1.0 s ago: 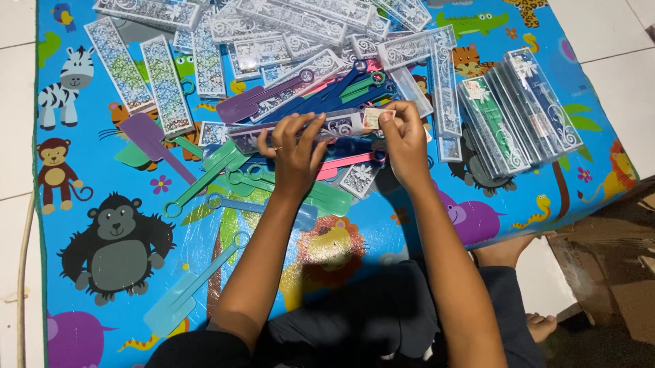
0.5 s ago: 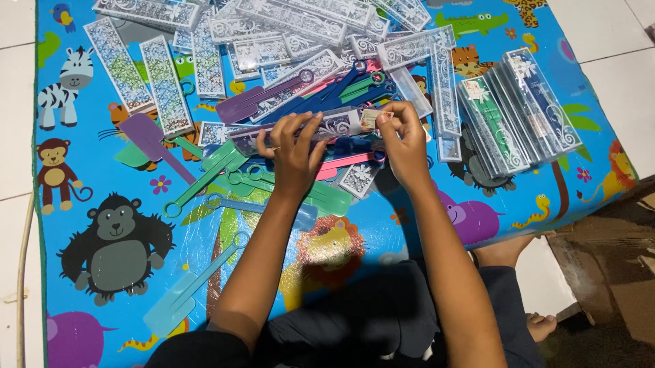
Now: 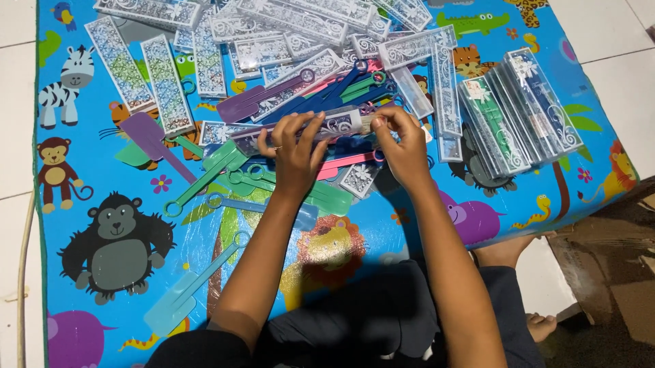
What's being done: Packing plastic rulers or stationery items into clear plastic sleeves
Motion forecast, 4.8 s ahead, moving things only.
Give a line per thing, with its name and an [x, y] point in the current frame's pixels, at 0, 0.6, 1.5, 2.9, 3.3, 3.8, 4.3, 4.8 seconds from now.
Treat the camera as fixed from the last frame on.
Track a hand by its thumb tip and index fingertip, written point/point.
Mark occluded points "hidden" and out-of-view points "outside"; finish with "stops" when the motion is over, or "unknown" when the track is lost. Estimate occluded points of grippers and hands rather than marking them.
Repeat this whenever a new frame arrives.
clear floral-patterned box with purple spatula: [302, 130] [302, 130] [301, 129] [350, 84] [344, 99] [348, 100] stops
small beige paper card: [366, 123] hidden hidden [404, 100] [395, 104] stops
left hand: [330, 138]/[326, 113] [331, 140]/[332, 114] [330, 138]/[332, 113] [297, 119]/[249, 99] [280, 115]/[261, 95] [283, 114]/[268, 96] [285, 115]/[274, 100] [287, 116]/[278, 101]
right hand: [376, 121]/[372, 117] [376, 121]/[374, 117] [372, 122]/[363, 116] [409, 104]/[407, 98] [407, 108]/[403, 99] [409, 105]/[412, 104] [411, 102]/[414, 102] [412, 99]/[415, 101]

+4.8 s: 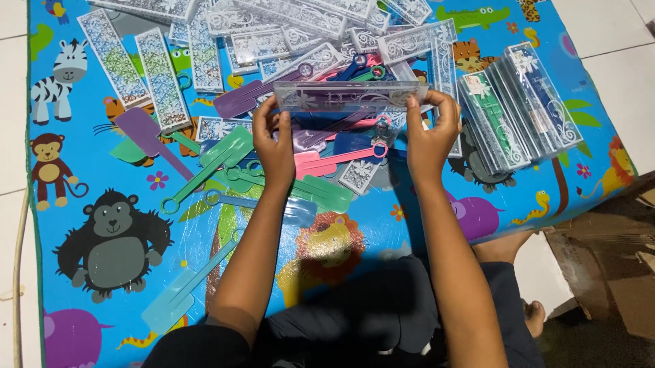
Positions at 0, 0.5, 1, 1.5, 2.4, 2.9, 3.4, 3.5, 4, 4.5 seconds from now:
clear floral-patterned box with purple spatula: [350, 97] [350, 98] [350, 97] [351, 97] [351, 98] [351, 98] [350, 98] [350, 98] [351, 98] [363, 110]

